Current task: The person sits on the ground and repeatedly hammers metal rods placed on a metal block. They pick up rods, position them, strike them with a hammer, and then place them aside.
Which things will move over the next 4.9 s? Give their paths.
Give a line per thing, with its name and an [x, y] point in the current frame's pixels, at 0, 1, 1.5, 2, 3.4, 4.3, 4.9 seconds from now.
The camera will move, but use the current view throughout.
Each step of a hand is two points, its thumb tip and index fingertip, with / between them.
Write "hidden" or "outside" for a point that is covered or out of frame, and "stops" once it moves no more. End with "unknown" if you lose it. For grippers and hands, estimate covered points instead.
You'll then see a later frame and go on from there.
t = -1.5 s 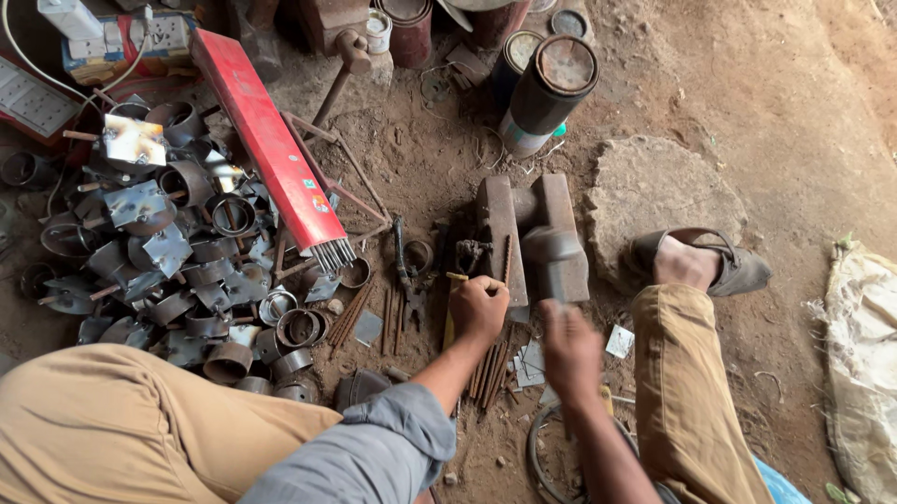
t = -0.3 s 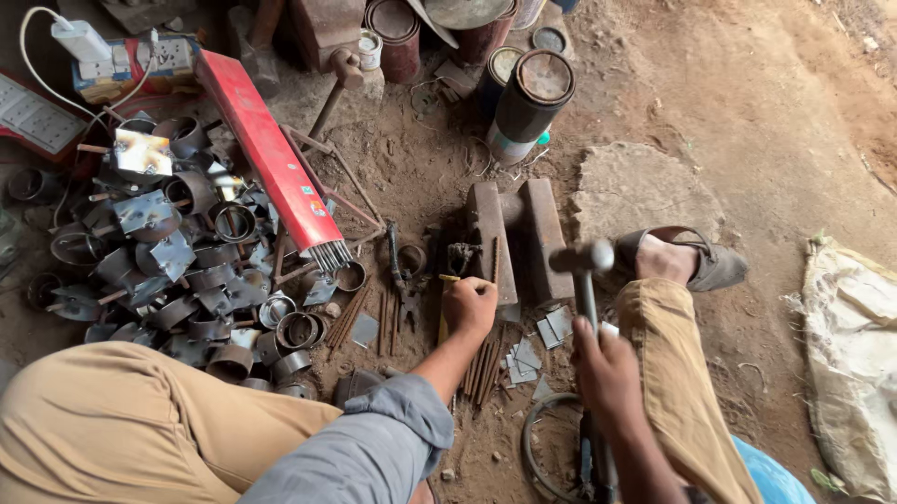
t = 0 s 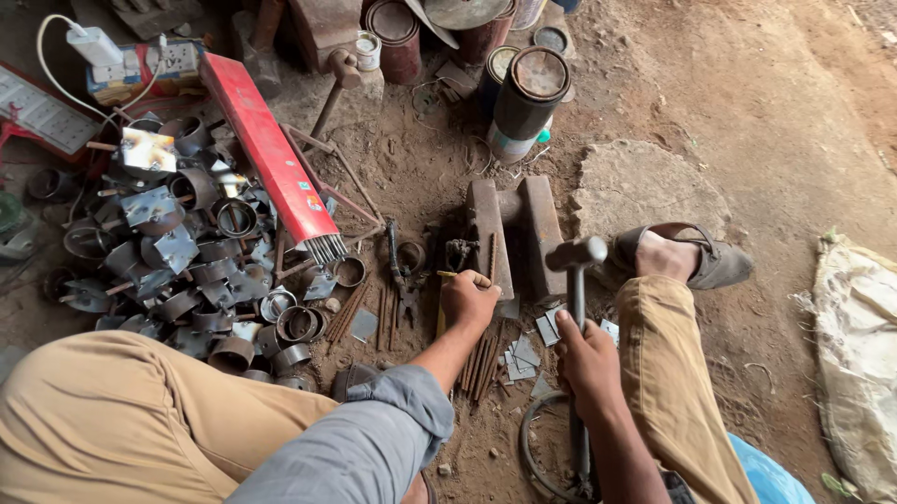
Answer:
steel hammer: [577, 297] [545, 268] [521, 265] [522, 267] [590, 350] [574, 344] [577, 343]
short rusty metal rod: hidden hidden hidden hidden hidden [438, 274] [485, 264]
left hand: [498, 286]/[488, 286] [490, 286]/[486, 289] [497, 290]/[489, 289] [497, 290]/[489, 289] [379, 311]/[368, 303] [463, 281]/[455, 281] [480, 273]/[481, 263]
right hand: [560, 315]/[564, 340] [543, 295]/[538, 320] [518, 283]/[529, 307] [519, 280]/[528, 306] [569, 355]/[575, 378] [553, 357]/[557, 377] [557, 357]/[564, 378]

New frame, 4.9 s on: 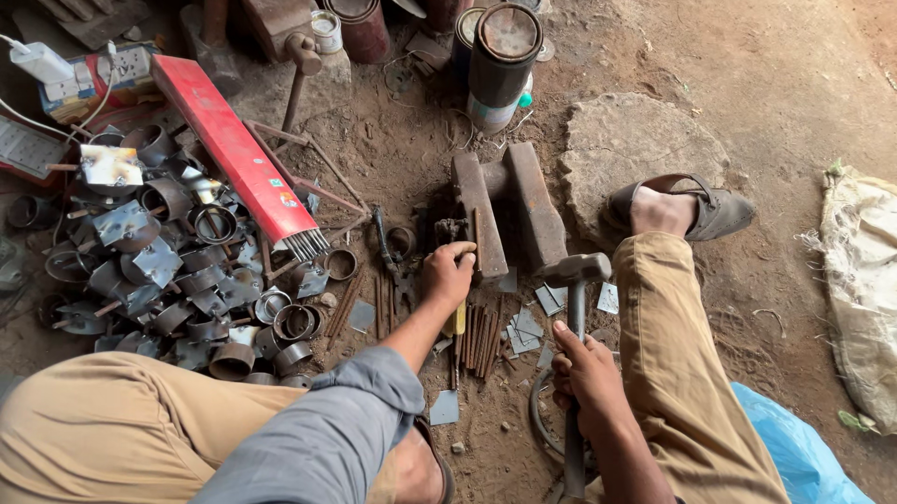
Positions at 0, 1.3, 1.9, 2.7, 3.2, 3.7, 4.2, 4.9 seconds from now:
steel hammer: [576, 311] [514, 240] [605, 300] [586, 348] [583, 347] [575, 345] [584, 267] [513, 255]
short rusty metal rod: [478, 241] [487, 243] [493, 252] [498, 266] [501, 277] [493, 237] [483, 245] [484, 248]
left hand: [474, 251]/[474, 239] [495, 262]/[494, 265] [493, 266]/[494, 269] [494, 304]/[496, 306] [482, 303]/[488, 305] [499, 257]/[498, 260] [482, 268]/[478, 270] [487, 275]/[485, 277]
right hand: [558, 326]/[566, 346] [514, 267]/[530, 285] [595, 329]/[588, 354] [610, 321]/[579, 355] [604, 321]/[574, 354] [595, 326]/[568, 359] [577, 294]/[570, 321] [520, 270]/[524, 293]

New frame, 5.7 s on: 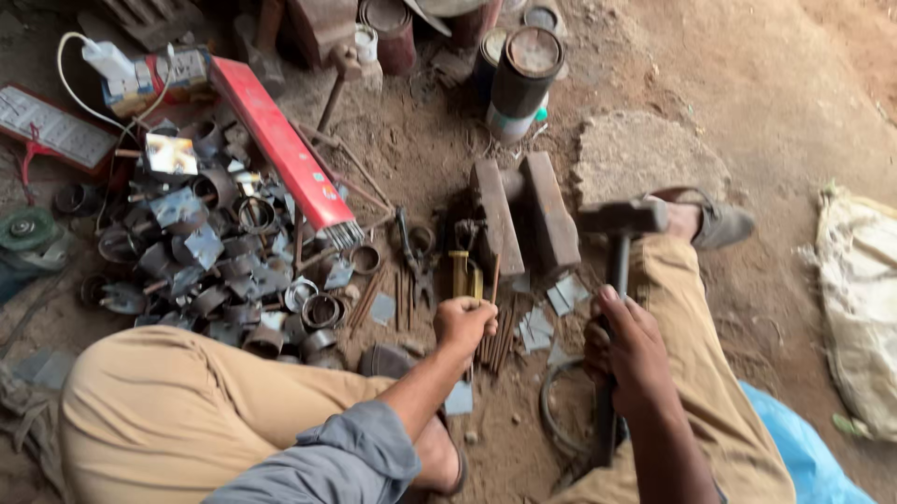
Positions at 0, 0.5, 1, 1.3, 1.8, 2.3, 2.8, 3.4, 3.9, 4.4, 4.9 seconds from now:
steel hammer: [619, 269] [618, 320] [597, 321] [597, 319] [598, 324] [597, 324] [587, 323] [577, 325] [581, 313] [577, 318] [562, 247]
short rusty metal rod: hidden hidden hidden hidden hidden hidden [482, 249] [494, 236] [499, 233] stops
left hand: [493, 305]/[493, 310] [473, 335]/[476, 337] [360, 295]/[362, 298] [358, 294]/[360, 299] [365, 295]/[366, 299] [362, 300]/[364, 308] [495, 250]/[491, 253] [500, 254]/[490, 254] [503, 250]/[503, 250] [511, 257]/[503, 259] [507, 255]/[505, 259]
right hand: [610, 298]/[603, 322] [598, 331]/[602, 353] [582, 335]/[590, 354] [581, 331]/[588, 350] [582, 337]/[589, 357] [583, 336]/[588, 355] [571, 341]/[580, 360] [563, 344]/[570, 364] [566, 338]/[578, 360] [560, 341]/[573, 365] [552, 274]/[547, 296]

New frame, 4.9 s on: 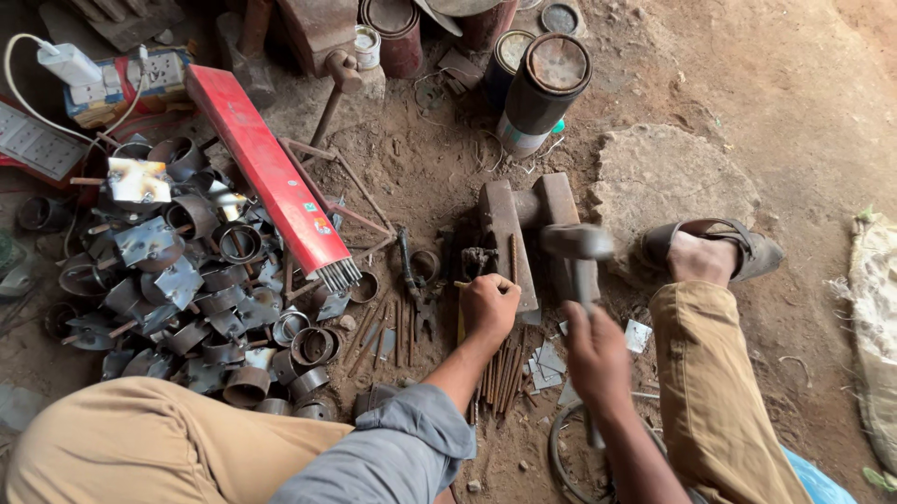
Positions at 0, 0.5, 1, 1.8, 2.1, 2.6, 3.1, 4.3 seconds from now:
steel hammer: [580, 281] [541, 270] [609, 305] [611, 375] [621, 381] [617, 376] [613, 374] [613, 320]
short rusty metal rod: [513, 263] [513, 263] [513, 261] [499, 318] [494, 368] hidden hidden hidden
left hand: [518, 283]/[515, 287] [518, 286]/[514, 286] [512, 279]/[511, 279] [500, 335]/[501, 343] [500, 376]/[503, 380] [376, 319]/[372, 316] [376, 321]/[373, 319] [512, 289]/[507, 294]
right hand: [568, 312]/[562, 334] [543, 290]/[547, 318] [596, 334]/[598, 365] [606, 366]/[605, 387] [613, 371]/[611, 395] [606, 369]/[604, 393] [604, 372]/[601, 394] [590, 353]/[595, 379]

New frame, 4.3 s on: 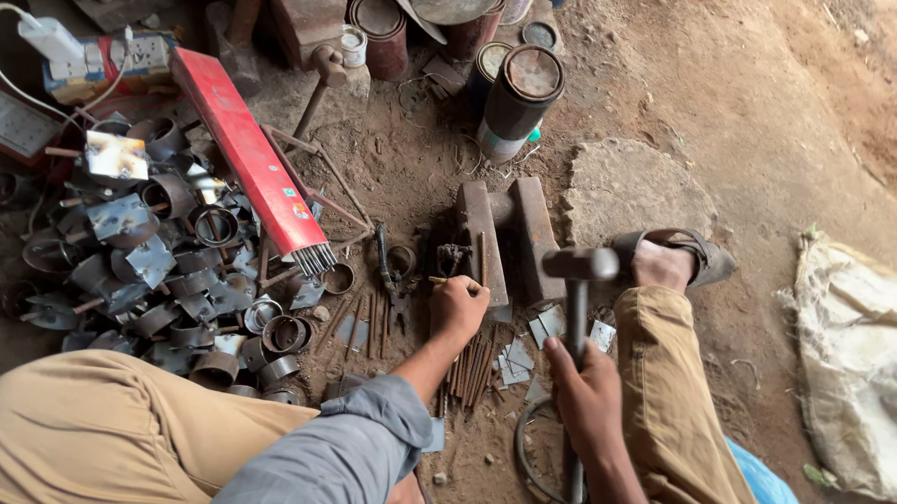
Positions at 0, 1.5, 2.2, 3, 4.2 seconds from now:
steel hammer: [577, 315] [533, 283] [535, 274] [524, 264] [569, 364]
short rusty metal rod: [484, 262] [490, 264] [489, 262] [489, 264] [485, 291]
left hand: [485, 287]/[480, 292] [486, 289]/[486, 290] [485, 288]/[489, 292] [489, 285]/[485, 288] [484, 315]/[485, 315]
right hand: [555, 346]/[559, 371] [526, 306]/[523, 325] [529, 300]/[528, 320] [524, 280]/[525, 304] [559, 381]/[551, 406]

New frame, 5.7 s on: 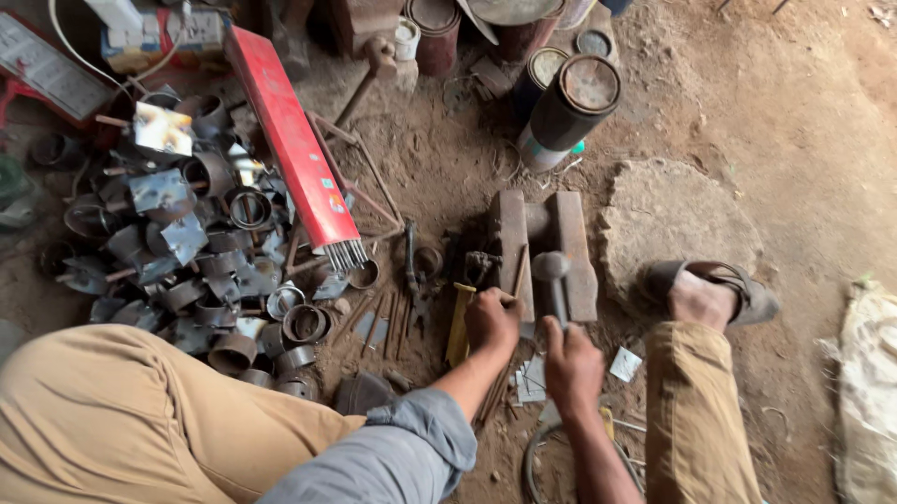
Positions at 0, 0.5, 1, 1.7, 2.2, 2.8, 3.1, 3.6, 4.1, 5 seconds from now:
steel hammer: [556, 295] [556, 272] [683, 369] [625, 424] [593, 410] [588, 392] [587, 392] [587, 392] [569, 364] [565, 269]
short rusty metal rod: [519, 274] [519, 273] [503, 324] hidden hidden hidden hidden hidden hidden hidden
short rusty metal rod: hidden hidden hidden hidden hidden hidden [462, 290] [509, 271] stops
left hand: [519, 295]/[514, 297] [521, 298]/[513, 302] [497, 343]/[490, 348] [439, 352]/[442, 346] [374, 321]/[368, 311] [379, 317]/[367, 309] [467, 305]/[463, 309] [509, 283]/[502, 291] [512, 297]/[498, 303] [513, 302]/[502, 306]
right hand: [550, 318]/[554, 343] [550, 298]/[544, 318] [660, 390]/[646, 420] [616, 409]/[611, 435] [582, 403]/[581, 426] [571, 393]/[573, 418] [572, 388]/[573, 413] [574, 392]/[573, 415] [558, 386]/[553, 415] [563, 289]/[562, 321]

